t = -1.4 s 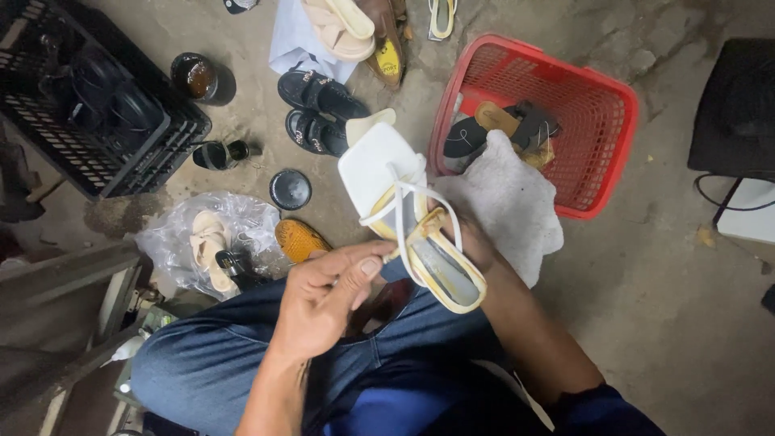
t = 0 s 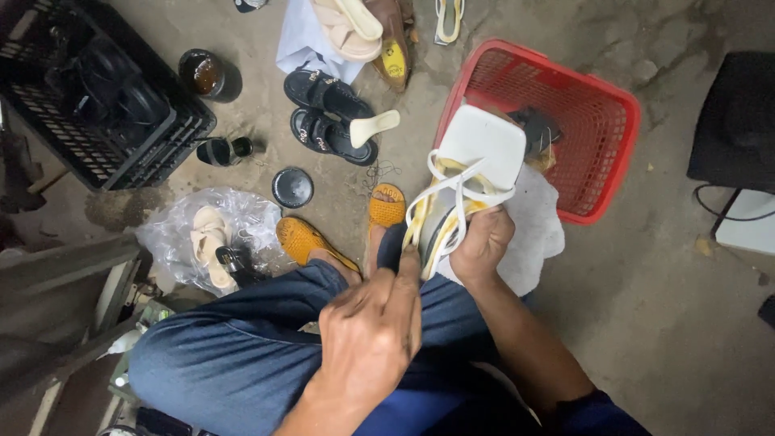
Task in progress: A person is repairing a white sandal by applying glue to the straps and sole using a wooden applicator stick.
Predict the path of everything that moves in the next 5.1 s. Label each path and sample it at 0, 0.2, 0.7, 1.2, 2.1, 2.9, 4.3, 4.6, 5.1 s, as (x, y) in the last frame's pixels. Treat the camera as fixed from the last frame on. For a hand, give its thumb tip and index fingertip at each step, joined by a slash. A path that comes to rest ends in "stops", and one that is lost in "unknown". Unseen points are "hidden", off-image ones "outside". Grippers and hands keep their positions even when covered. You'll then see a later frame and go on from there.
white strappy sandal: (463, 194) (471, 183) (468, 169) (414, 195) (408, 191) (410, 197) (421, 193) (431, 175) (427, 179)
glue applicator stick: (413, 233) (414, 249) (424, 238) (404, 214) (389, 201) (416, 201) (430, 240) (435, 298) (391, 234)
left hand: (408, 273)/(414, 247) (404, 301)/(411, 268) (392, 288)/(406, 257) (381, 269)/(395, 232) (382, 264)/(380, 223) (398, 255)/(409, 220) (391, 294)/(419, 261) (395, 336)/(417, 318) (367, 261)/(373, 243)
right hand: (485, 211)/(456, 191) (495, 201)/(462, 194) (497, 163)/(469, 152) (458, 170)/(429, 172) (445, 175)/(412, 189) (449, 184)/(410, 184) (453, 169)/(424, 196) (464, 152)/(432, 179) (464, 179)/(441, 211)

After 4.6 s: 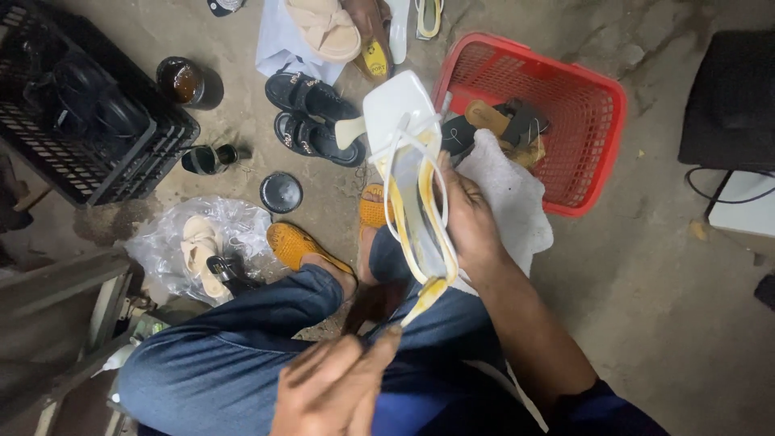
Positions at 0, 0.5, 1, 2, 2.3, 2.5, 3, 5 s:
white strappy sandal: (412, 179) (405, 186) (401, 183) (456, 133) (460, 140) (442, 163) (460, 126) (325, 177)
glue applicator stick: (415, 310) (371, 244) (377, 240) (398, 264) (324, 297) (269, 290) (51, 308) (106, 252)
left hand: (375, 352)/(397, 332) (347, 273)/(354, 254) (366, 268)/(371, 248) (377, 310)/(385, 287) (307, 342)/(301, 318) (256, 348)/(255, 315) (82, 361)/(71, 344) (98, 265)/(128, 270)
right hand: (443, 155)/(413, 183) (443, 184)/(423, 216) (439, 184)/(412, 200) (495, 135)/(460, 117) (482, 161)/(463, 172) (462, 187)/(440, 194) (492, 123)/(447, 129) (361, 133)/(368, 131)

